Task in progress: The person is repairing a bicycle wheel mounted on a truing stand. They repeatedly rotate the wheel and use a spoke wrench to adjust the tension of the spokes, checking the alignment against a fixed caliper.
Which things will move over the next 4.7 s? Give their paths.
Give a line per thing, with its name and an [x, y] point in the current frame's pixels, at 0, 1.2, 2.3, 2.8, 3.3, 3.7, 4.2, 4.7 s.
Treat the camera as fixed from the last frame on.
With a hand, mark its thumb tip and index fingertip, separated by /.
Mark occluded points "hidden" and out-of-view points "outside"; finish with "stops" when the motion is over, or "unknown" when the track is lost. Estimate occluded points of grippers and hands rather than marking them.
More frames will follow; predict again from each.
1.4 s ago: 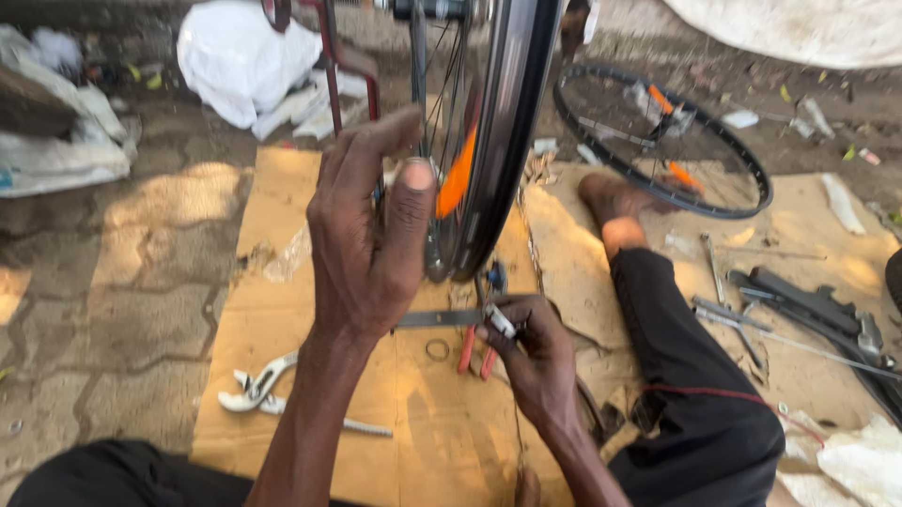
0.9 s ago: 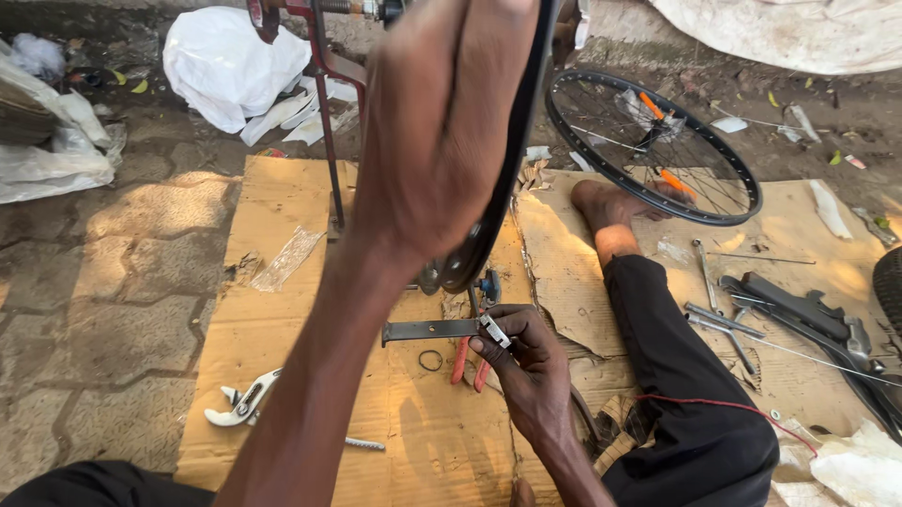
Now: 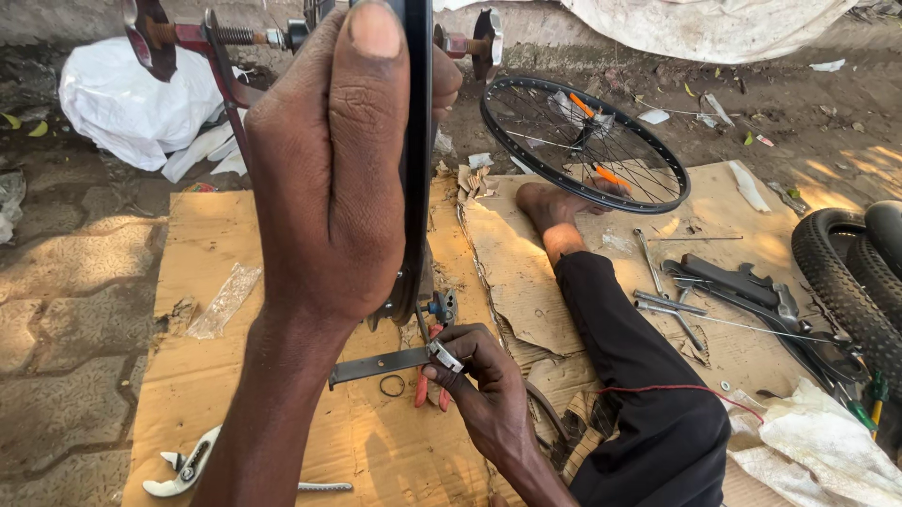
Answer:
black bicycle wheel with orange reflector: [416, 141] [394, 163] [388, 156] [309, 11] stops
small silver spoke wrench: [445, 356] [449, 355] [496, 345] [487, 350] hidden hidden hidden hidden
silver adjustable pliers: [200, 468] [200, 468] [200, 468] [200, 468] [248, 474] [284, 463] [398, 403] [405, 384]
red-handled pliers: [431, 380] [431, 380] [431, 380] [431, 380] [441, 357] [438, 365] [421, 380] [394, 393]
left hand: [350, 94]/[432, 108] [362, 271]/[346, 273] [396, 289]/[372, 311] [258, 365]/[247, 356] outside/[242, 443] [304, 484]/[267, 469] [387, 421]/[371, 426] [306, 401]/[300, 420]
right hand: [427, 370]/[439, 362] [432, 373]/[442, 362] [481, 349]/[483, 351] [468, 346]/[479, 360] [459, 377]/[471, 372] [468, 394]/[487, 381] [438, 389]/[442, 377] [464, 206]/[472, 195]

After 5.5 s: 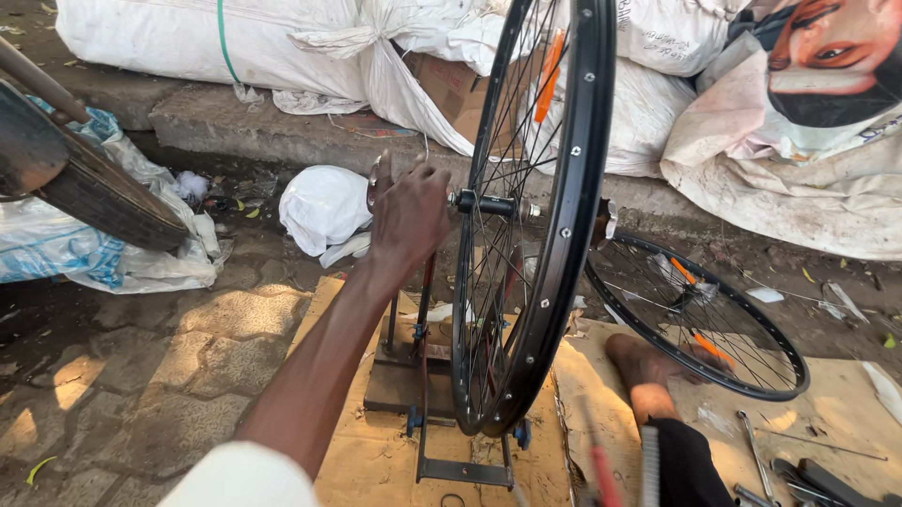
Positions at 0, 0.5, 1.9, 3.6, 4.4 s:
dark red metal truing stand: [444, 338] [444, 338] [444, 338] [448, 312] [448, 304]
left hand: [431, 202]/[443, 186] [452, 187]/[449, 184] [445, 185]/[444, 193] unknown
right hand: [585, 310]/[591, 302] [583, 314]/[587, 306] [632, 503]/[635, 498] [621, 193]/[608, 193] [621, 216]/[636, 200]

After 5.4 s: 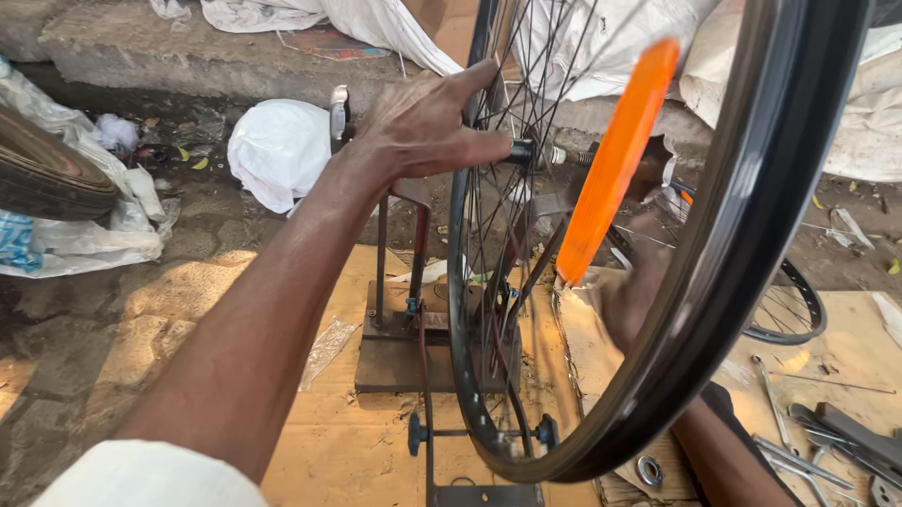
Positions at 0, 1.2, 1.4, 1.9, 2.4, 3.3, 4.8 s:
black bicycle wheel with orange reflector: [620, 197] [559, 198] [540, 198] [572, 191] [573, 184] [618, 206] [528, 104]
dark red metal truing stand: [458, 289] [458, 289] [458, 289] [458, 289] [458, 289] [434, 307] [456, 273]
left hand: [505, 149]/[489, 70] [494, 147]/[476, 95] [488, 150]/[480, 110] [493, 148]/[469, 96] [494, 152]/[469, 88] [459, 480]/[455, 468] [463, 207]/[355, 163]
right hand: [591, 258]/[655, 212] [680, 175]/[762, 121] [676, 124]/[761, 62] [625, 219]/[680, 176] [737, 292]/[690, 241] [711, 196]/[844, 61] [602, 16]/outside

